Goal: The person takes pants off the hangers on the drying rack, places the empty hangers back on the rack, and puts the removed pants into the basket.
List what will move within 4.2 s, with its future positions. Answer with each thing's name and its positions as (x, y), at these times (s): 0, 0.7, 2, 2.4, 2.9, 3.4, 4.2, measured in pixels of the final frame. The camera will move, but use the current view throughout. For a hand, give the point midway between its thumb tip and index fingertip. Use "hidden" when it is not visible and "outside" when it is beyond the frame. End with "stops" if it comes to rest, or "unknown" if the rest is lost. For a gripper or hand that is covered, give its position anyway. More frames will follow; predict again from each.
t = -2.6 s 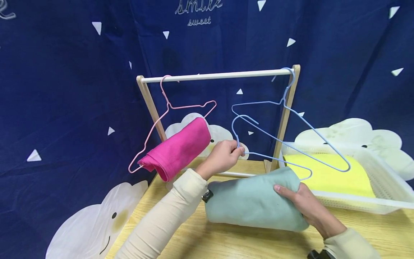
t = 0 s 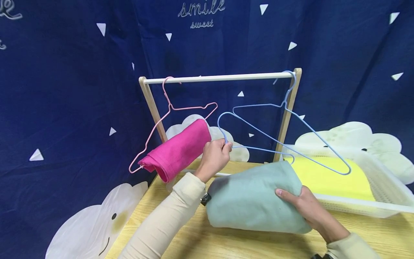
folded gray-green pants: (257, 199) (258, 198) (255, 197) (255, 198) (258, 197) (260, 196) (275, 206)
blue wire hanger: (243, 158) (243, 156) (239, 156) (236, 156) (234, 156) (231, 155) (218, 152)
left hand: (231, 148) (228, 147) (227, 148) (225, 148) (223, 146) (219, 145) (209, 142)
right hand: (278, 191) (281, 193) (279, 194) (278, 194) (281, 193) (284, 189) (291, 183)

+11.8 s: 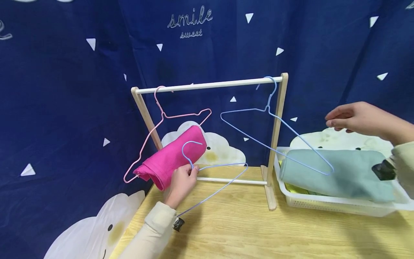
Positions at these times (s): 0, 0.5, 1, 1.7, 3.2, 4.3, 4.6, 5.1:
blue wire hanger: (206, 181) (206, 185) (207, 186) (210, 186) (212, 179) (218, 194) (222, 196) (225, 196)
left hand: (196, 172) (196, 175) (197, 176) (200, 178) (208, 177) (219, 177) (221, 176) (223, 170)
right hand: (327, 122) (292, 112) (281, 103) (278, 106) stops

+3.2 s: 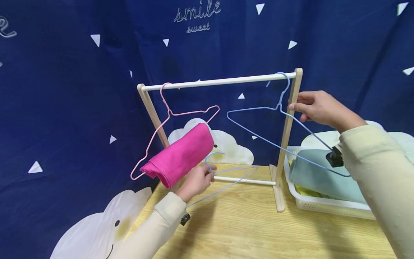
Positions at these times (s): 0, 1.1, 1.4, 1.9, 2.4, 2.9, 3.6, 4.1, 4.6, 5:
blue wire hanger: (218, 180) (224, 195) (228, 197) (231, 198) (238, 198) (244, 187) (263, 164) (268, 149) (270, 139) (269, 138)
left hand: (214, 177) (226, 177) (228, 177) (229, 171) (234, 167) (244, 156) (259, 131) (264, 116) (266, 107) (267, 107)

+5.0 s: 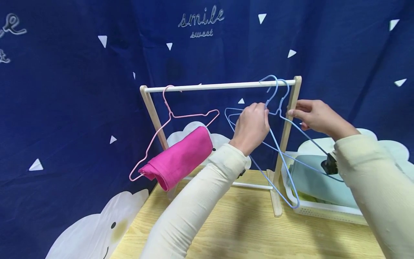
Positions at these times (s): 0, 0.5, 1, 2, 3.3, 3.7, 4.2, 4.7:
left hand: (267, 112) (265, 112) (263, 115) (246, 113) (208, 147) (196, 146) (185, 129) (178, 114)

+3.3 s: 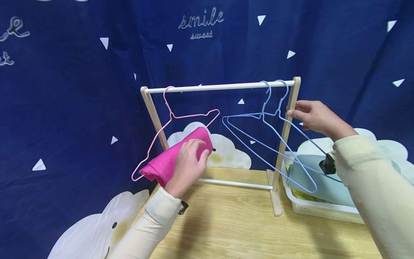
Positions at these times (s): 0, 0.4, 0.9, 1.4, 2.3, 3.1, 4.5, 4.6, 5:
folded magenta pants: (173, 156) (173, 156) (173, 156) (173, 156) (187, 155) (187, 157) (180, 162) stops
left hand: (208, 147) (196, 146) (186, 130) (178, 114) (180, 118) (181, 116) (175, 116) stops

